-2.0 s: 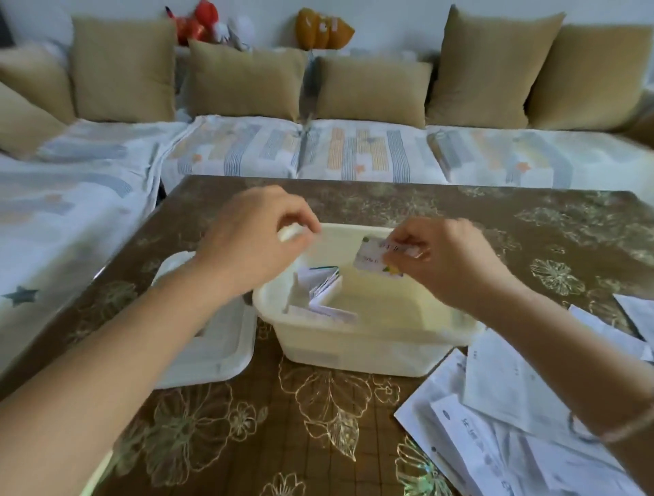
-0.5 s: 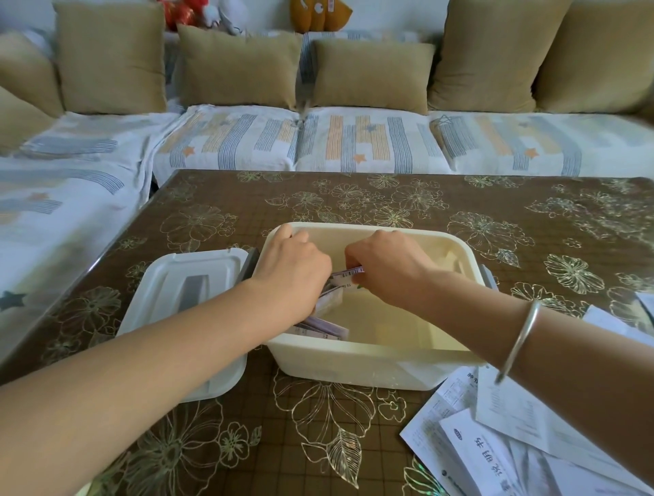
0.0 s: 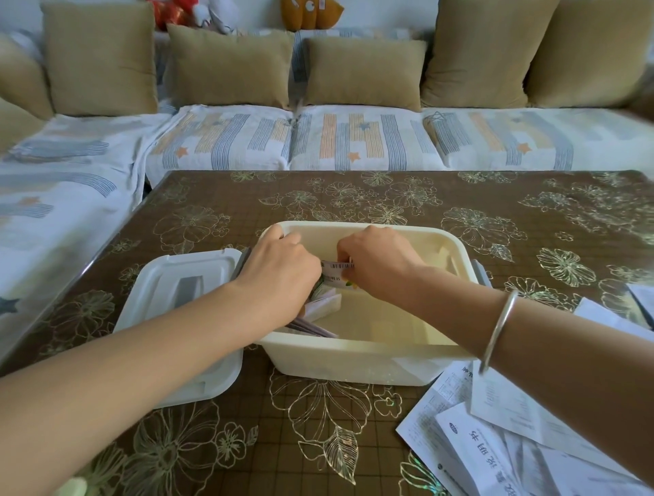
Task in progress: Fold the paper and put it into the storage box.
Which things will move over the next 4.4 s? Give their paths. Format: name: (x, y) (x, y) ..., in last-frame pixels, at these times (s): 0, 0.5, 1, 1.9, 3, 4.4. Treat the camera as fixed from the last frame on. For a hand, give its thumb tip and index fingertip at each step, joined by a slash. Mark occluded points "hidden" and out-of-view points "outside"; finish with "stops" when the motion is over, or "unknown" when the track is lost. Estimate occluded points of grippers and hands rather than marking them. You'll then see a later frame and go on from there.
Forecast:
small folded leaflet with green and yellow print: (337, 274) (311, 280) (303, 283) (323, 285) stops
narrow folded white instruction leaflet: (478, 451) (478, 451) (478, 451) (478, 451) (478, 451) outside
left hand: (307, 286)/(307, 284) (298, 268)/(297, 267) (300, 262)/(301, 266) (322, 307)/(312, 286) (302, 295)/(318, 266) outside/(406, 487)
right hand: (347, 260)/(343, 254) (319, 272)/(313, 268) (313, 282)/(317, 280) (348, 299)/(345, 294) (361, 285)/(349, 292) outside

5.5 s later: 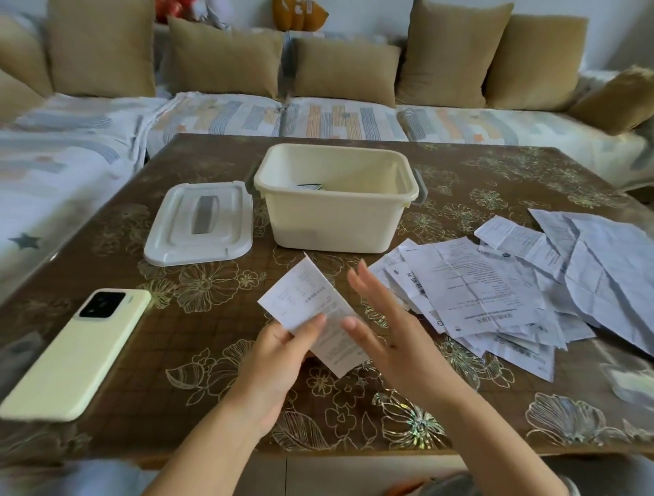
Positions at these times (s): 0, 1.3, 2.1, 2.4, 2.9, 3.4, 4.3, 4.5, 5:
narrow folded white instruction leaflet: (313, 315) (354, 158) (338, 183) (333, 192) (321, 185) stops
left hand: (328, 315)/(340, 303) (329, 216)/(321, 185) (311, 204)/(319, 202) (311, 199)/(314, 202) (314, 198)/(317, 196) (300, 211)/(308, 200) (333, 171)/(338, 177) (378, 178)/(379, 184) (423, 286)/(424, 279)
right hand: (341, 321)/(357, 258) (372, 153)/(371, 152) (331, 179)/(330, 184) (330, 169)/(327, 166) (320, 216)/(326, 217) (314, 218)/(316, 221) (359, 163)/(352, 162) (431, 177)/(424, 174) (462, 280)/(502, 262)

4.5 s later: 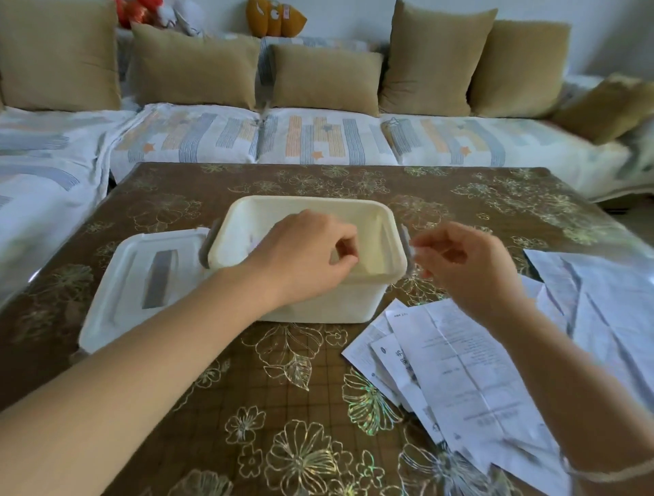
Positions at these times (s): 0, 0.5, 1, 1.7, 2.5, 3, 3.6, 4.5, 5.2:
white printed instruction sheet: (462, 368) (441, 351) (440, 360) (327, 427) (319, 408) (314, 404) (320, 421) (320, 420) (286, 432)
left hand: (356, 254)/(358, 260) (414, 381)/(415, 367) (398, 368)/(368, 334) outside/(278, 492) (272, 475)/(226, 413) (313, 481)/(310, 447) (283, 462)/(275, 432) (305, 486)/(302, 441) (267, 471)/(256, 414)
right hand: (419, 249)/(411, 246) (456, 352)/(500, 325) (471, 352)/(468, 360) (377, 461)/(355, 461) (347, 474)/(367, 393) (330, 476)/(331, 455) (332, 449)/(334, 422) (304, 455)/(343, 437) (280, 486)/(285, 455)

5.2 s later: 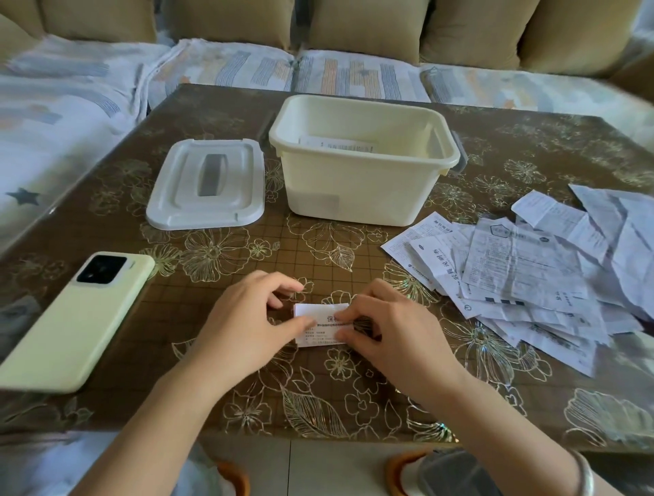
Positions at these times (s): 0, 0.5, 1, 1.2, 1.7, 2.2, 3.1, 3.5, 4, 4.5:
small folded leaflet with green and yellow print: hidden (322, 149) (322, 149) (322, 149) (324, 161) (329, 166) (334, 165) (332, 154) (323, 151) (323, 151)
white printed instruction sheet: (322, 324) (328, 316) (379, 100) (386, 122) (370, 152) (368, 157) (344, 174) (335, 173) (330, 166) (314, 162)
left hand: (320, 319)/(309, 280) (318, 307)/(323, 298) (370, 104)/(370, 81) (337, 106)/(338, 98) (315, 165)/(327, 165) (320, 149)/(328, 151) (336, 178)/(322, 167) (328, 137)/(329, 144) (304, 99)/(303, 94) (305, 101)/(304, 91)
right hand: (331, 332)/(333, 313) (326, 322)/(328, 301) (379, 107)/(387, 98) (386, 125)/(393, 117) (371, 151)/(377, 146) (368, 158)/(374, 156) (345, 173)/(343, 170) (343, 170)/(343, 171) (349, 188)/(362, 182) (319, 184)/(330, 178)

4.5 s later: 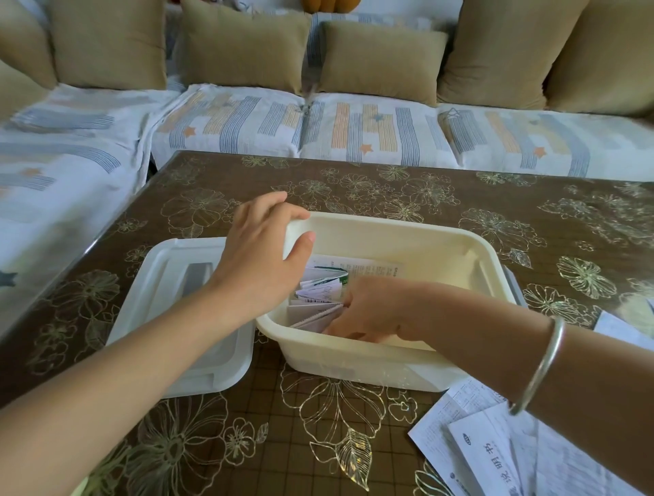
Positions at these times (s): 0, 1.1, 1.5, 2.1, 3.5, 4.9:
white instruction sheet with hexagon logo: (585, 465) (585, 465) (585, 465) outside outside outside
left hand: (306, 228)/(306, 208) (320, 210)/(327, 202) (487, 404)/(507, 411) outside outside outside
right hand: (324, 335)/(338, 331) (374, 299)/(371, 307) (598, 429)/(584, 409) outside outside outside

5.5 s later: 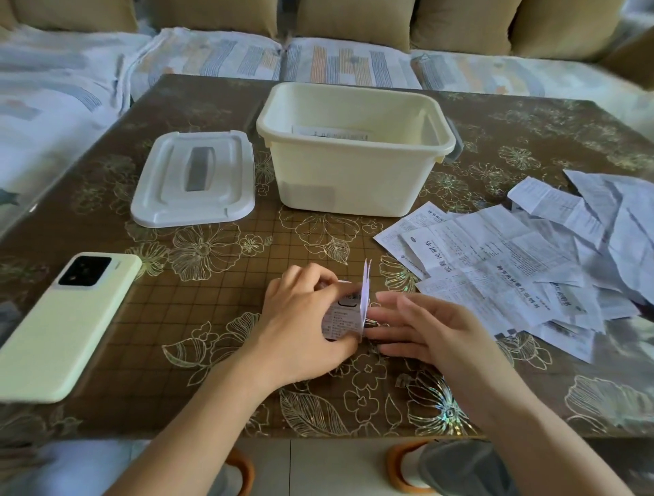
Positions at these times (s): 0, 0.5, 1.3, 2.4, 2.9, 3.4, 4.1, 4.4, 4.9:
white instruction sheet with hexagon logo: (352, 305) (340, 302) (338, 309) (366, 175) (351, 119) (349, 142) (344, 139) (340, 156) (316, 139)
left hand: (362, 333)/(362, 284) (358, 330)/(349, 288) (334, 325)/(338, 278) (336, 169)/(344, 164) (318, 106)/(328, 108) (324, 141)/(324, 143) (324, 144)/(320, 146) (316, 136)/(315, 143) (312, 101)/(309, 112)
right hand: (395, 300)/(374, 296) (361, 348)/(348, 311) (349, 335)/(352, 293) (387, 179)/(385, 180) (354, 106)/(357, 111) (351, 134)/(352, 138) (341, 124)/(344, 127) (329, 144)/(334, 145) (317, 147)/(310, 145)

